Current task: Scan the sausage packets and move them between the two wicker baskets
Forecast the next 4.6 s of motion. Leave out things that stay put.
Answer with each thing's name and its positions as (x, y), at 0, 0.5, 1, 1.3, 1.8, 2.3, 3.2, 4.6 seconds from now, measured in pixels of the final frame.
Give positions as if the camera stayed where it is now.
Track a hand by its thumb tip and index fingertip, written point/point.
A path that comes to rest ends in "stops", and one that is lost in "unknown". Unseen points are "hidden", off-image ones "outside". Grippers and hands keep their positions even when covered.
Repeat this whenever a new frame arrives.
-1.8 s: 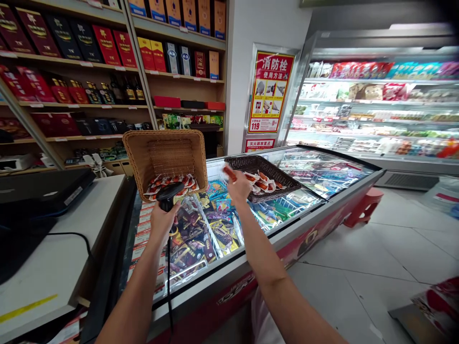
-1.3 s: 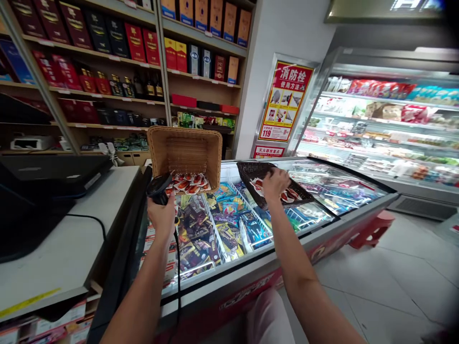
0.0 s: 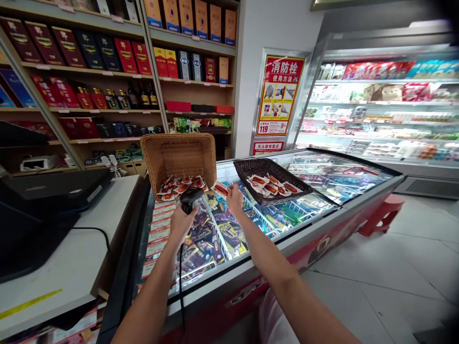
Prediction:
black handheld barcode scanner: (190, 199) (194, 199) (195, 199) (196, 199) (195, 199) (171, 194) (174, 197) (226, 183)
red and white sausage packet: (221, 190) (219, 188) (219, 188) (219, 188) (219, 188) (288, 176) hidden hidden
red and white sausage packet: hidden hidden hidden hidden hidden hidden (199, 184) (262, 177)
left hand: (197, 206)/(190, 208) (202, 208)/(195, 209) (203, 210)/(195, 210) (203, 210)/(195, 210) (204, 207)/(193, 207) (187, 198)/(173, 201) (185, 202)/(178, 206) (238, 195)/(225, 195)
right hand: (230, 188)/(227, 189) (229, 187)/(227, 188) (229, 187)/(226, 188) (228, 187)/(226, 188) (228, 186)/(226, 188) (297, 176)/(296, 175) (207, 183)/(207, 183) (271, 179)/(269, 180)

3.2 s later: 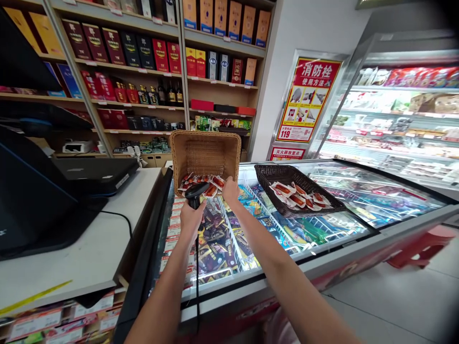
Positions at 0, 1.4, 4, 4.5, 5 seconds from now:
black handheld barcode scanner: (196, 193) (253, 186) (227, 197) (234, 198) (244, 199)
red and white sausage packet: (219, 183) (289, 183) (250, 191) (258, 196) (266, 197)
left hand: (207, 200)/(198, 203) (266, 200)/(251, 199) (233, 209)/(225, 209) (241, 209)/(232, 209) (251, 212)/(243, 216)
right hand: (227, 183)/(227, 183) (300, 187)/(296, 189) (263, 193)/(259, 194) (272, 198)/(267, 198) (280, 202)/(275, 201)

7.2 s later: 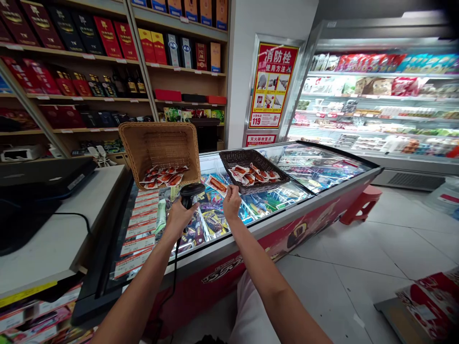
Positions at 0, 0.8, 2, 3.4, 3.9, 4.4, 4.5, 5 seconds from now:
black handheld barcode scanner: hidden (171, 187) (174, 187) hidden (128, 186) (151, 186) (162, 188) (172, 188)
red and white sausage packet: (217, 185) (201, 179) (201, 178) (229, 163) hidden hidden hidden hidden
red and white sausage packet: hidden hidden hidden hidden (171, 181) (183, 179) (189, 181) (201, 180)
right hand: (230, 187)/(226, 188) (212, 179)/(210, 180) (213, 178)/(212, 180) (238, 167)/(237, 167) (205, 170)/(206, 170) (190, 182)/(189, 184) (198, 183)/(197, 184) (210, 181)/(210, 182)

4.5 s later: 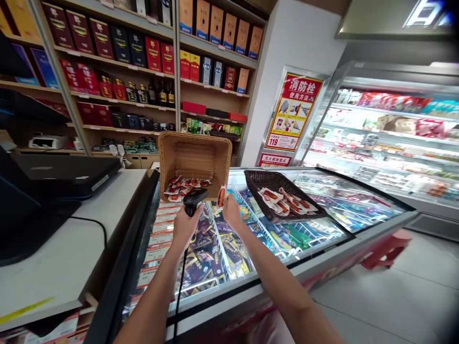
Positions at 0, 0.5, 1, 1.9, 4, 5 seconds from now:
black handheld barcode scanner: (193, 201) (205, 203) (205, 202) (210, 203) (179, 198) (206, 203)
red and white sausage packet: (222, 197) (235, 198) (238, 198) (240, 200) hidden hidden
red and white sausage packet: hidden hidden hidden hidden (210, 183) (234, 195)
left hand: (202, 204)/(197, 209) (214, 209)/(204, 214) (217, 209)/(205, 213) (218, 212)/(208, 216) (190, 201)/(185, 206) (214, 209)/(204, 216)
right hand: (226, 200)/(224, 200) (241, 200)/(239, 200) (235, 200)/(241, 203) (238, 200)/(243, 200) (218, 184)/(216, 186) (246, 197)/(243, 199)

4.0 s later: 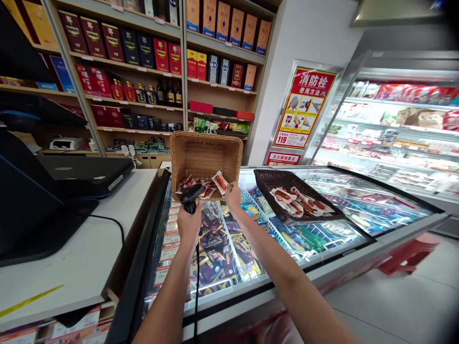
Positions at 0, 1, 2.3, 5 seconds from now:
black handheld barcode scanner: (190, 198) (217, 203) (217, 203) (184, 200)
red and white sausage packet: (220, 183) (245, 194) (245, 194) hidden
left hand: (201, 201)/(196, 205) (226, 209)/(216, 215) (228, 211)/(217, 216) (198, 205)/(194, 206)
right hand: (228, 183)/(226, 185) (258, 197)/(254, 198) (257, 197)/(254, 199) (213, 186)/(208, 183)

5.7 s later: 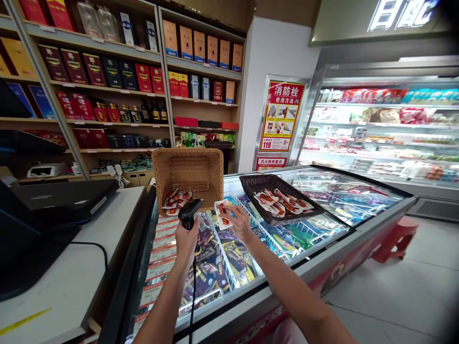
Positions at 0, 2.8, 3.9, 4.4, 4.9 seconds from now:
black handheld barcode scanner: (189, 212) (208, 216) hidden (205, 215) hidden
red and white sausage packet: (223, 214) (233, 204) (236, 201) (236, 200) hidden
left hand: (201, 215)/(193, 222) (217, 225)/(208, 228) unknown
right hand: (230, 216)/(218, 215) (235, 207)/(238, 202) (238, 205)/(238, 201) (239, 204)/(240, 199) (252, 185)/(253, 184)

